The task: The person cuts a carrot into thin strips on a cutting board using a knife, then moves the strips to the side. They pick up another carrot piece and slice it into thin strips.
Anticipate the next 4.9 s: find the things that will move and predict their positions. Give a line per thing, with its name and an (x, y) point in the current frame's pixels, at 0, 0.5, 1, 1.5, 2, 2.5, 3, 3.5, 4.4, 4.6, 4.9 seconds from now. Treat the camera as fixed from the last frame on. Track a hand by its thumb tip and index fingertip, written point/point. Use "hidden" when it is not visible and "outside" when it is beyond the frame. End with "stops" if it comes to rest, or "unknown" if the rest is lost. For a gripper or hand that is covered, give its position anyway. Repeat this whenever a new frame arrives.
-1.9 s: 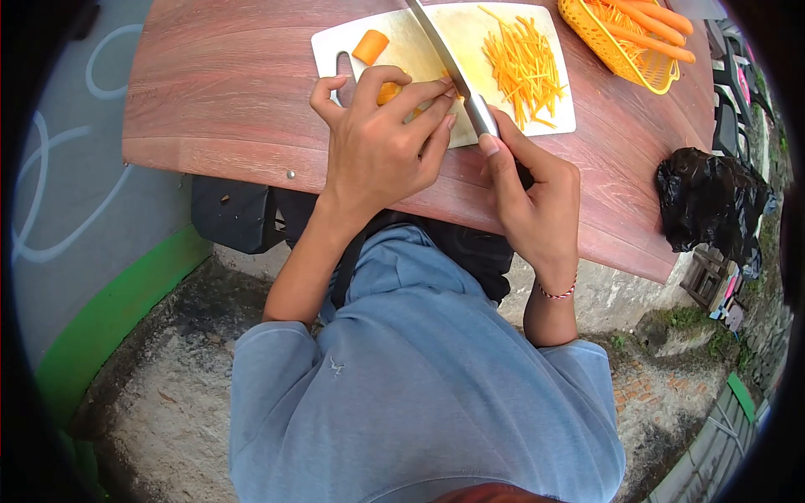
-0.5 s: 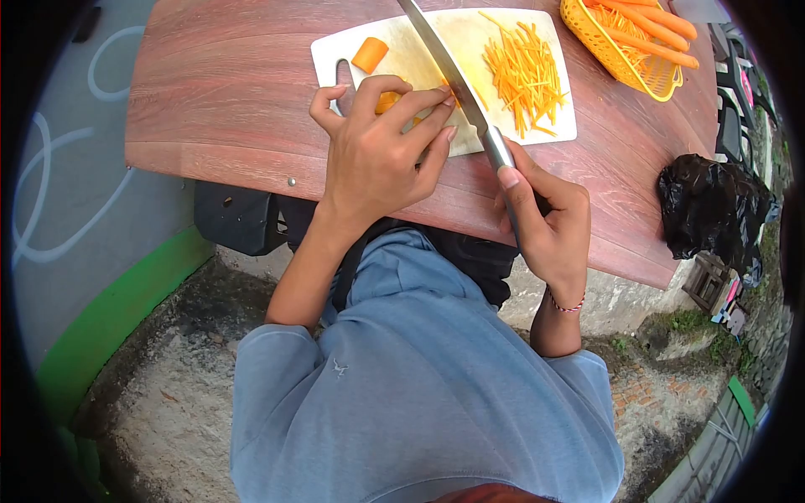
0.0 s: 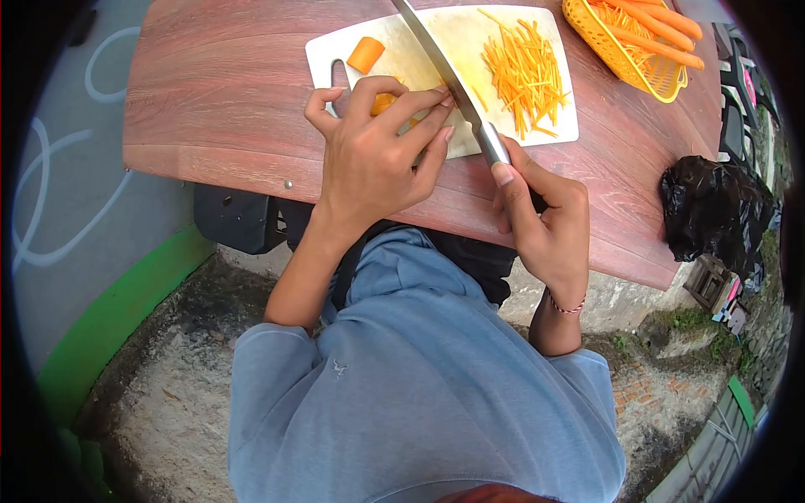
large kitchen knife: (460, 96) (490, 100) (459, 104) (505, 92) (506, 100) (508, 102) (505, 97) (486, 94) (478, 86) (479, 96) (475, 87)
thin carrot slice: (447, 92) (448, 95) (399, 88) hidden hidden hidden hidden hidden hidden hidden hidden
thin carrot slice: hidden hidden hidden hidden hidden hidden (466, 105) (460, 87) (457, 81) stops
left hand: (442, 130)/(443, 109) (444, 133)/(444, 111) (421, 136)/(426, 112) (410, 139)/(414, 124) (415, 138)/(416, 129) (408, 143)/(433, 131) (451, 108)/(458, 93) (446, 120)/(451, 104) (453, 139)/(460, 101) stops
right hand: (492, 172)/(492, 149) (522, 170)/(514, 142) (497, 181)/(491, 146) (529, 173)/(523, 141) (529, 178)/(525, 146) (527, 179)/(524, 145) (527, 177)/(523, 143) (515, 171)/(507, 138) (506, 167)/(500, 131) (505, 181)/(504, 146) (499, 167)/(498, 140)

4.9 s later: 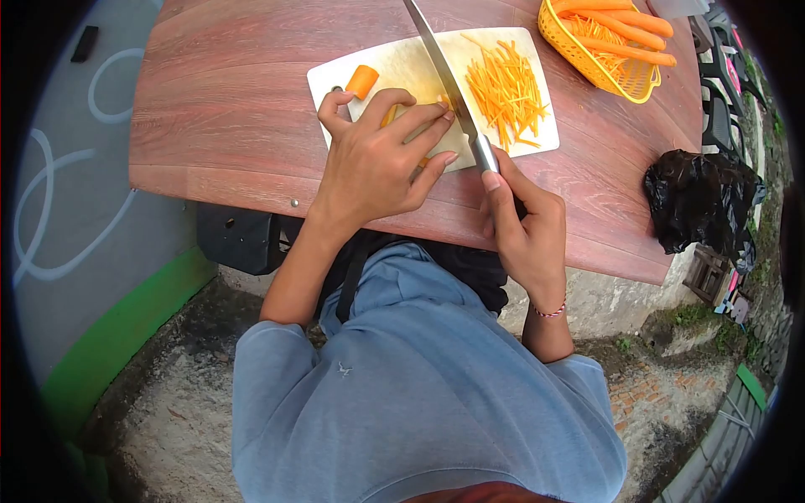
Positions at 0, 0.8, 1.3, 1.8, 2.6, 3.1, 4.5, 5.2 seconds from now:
large kitchen knife: (460, 107) (461, 105) (459, 111) (463, 96) (456, 115) (454, 94) (456, 87) (460, 108)
right hand: (486, 177)/(484, 153) (484, 172)/(481, 142) (479, 183)/(479, 154) (485, 158)/(484, 131) (472, 182)/(474, 158) (476, 159)/(474, 136) (481, 146)/(477, 130) (484, 180)/(479, 154)

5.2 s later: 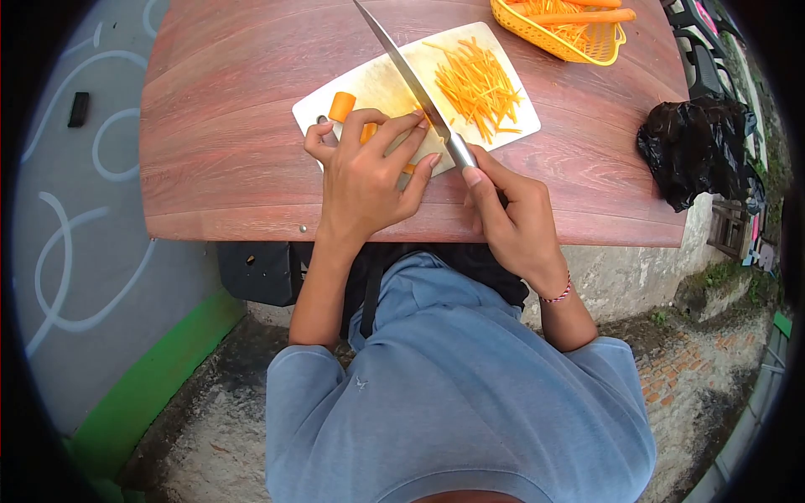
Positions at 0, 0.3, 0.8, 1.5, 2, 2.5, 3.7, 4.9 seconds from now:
large kitchen knife: (431, 112) (429, 113) (433, 102) (431, 114) (427, 115) (446, 93) (450, 104) (442, 118)
thin carrot slice: (421, 117) (421, 117) (421, 113) (419, 115) (418, 116) (418, 115) (377, 143) (386, 124)
right hand: (467, 174)/(460, 150) (461, 175)/(459, 149) (468, 158)/(466, 137) (465, 178)/(462, 153) (460, 174)/(457, 150) (472, 149)/(469, 128) (490, 165)/(480, 137) (481, 178)/(473, 156)

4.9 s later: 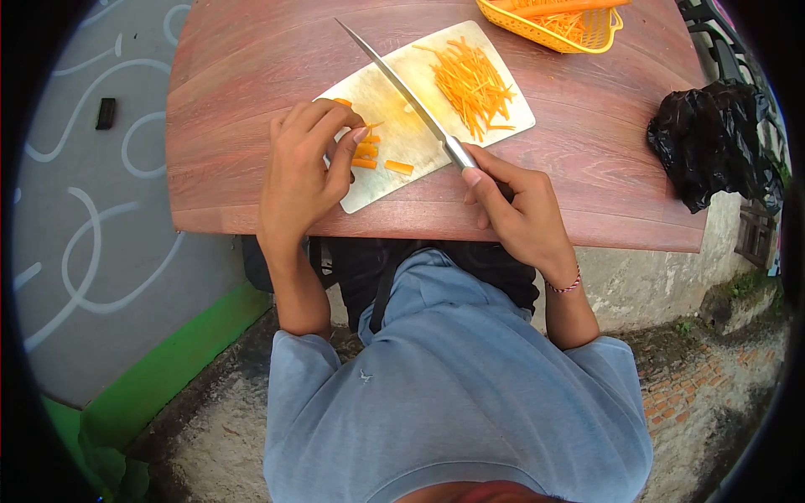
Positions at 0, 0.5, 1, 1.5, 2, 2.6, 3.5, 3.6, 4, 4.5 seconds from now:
large kitchen knife: (428, 118) (443, 129) (445, 144) (430, 124) (434, 116) (444, 124) (459, 137) (445, 121) (408, 65) (437, 121)
small carrot offcut: hidden hidden hidden (350, 155) (357, 151) (364, 142) (677, 76) hidden hidden hidden
left hand: (359, 129)/(351, 124) (640, 58)/(647, 41) (759, 112)/(760, 117) (399, 34)/(402, 8) (359, 160)/(352, 150) (358, 145)/(352, 139) (619, 50)/(640, 47) unknown

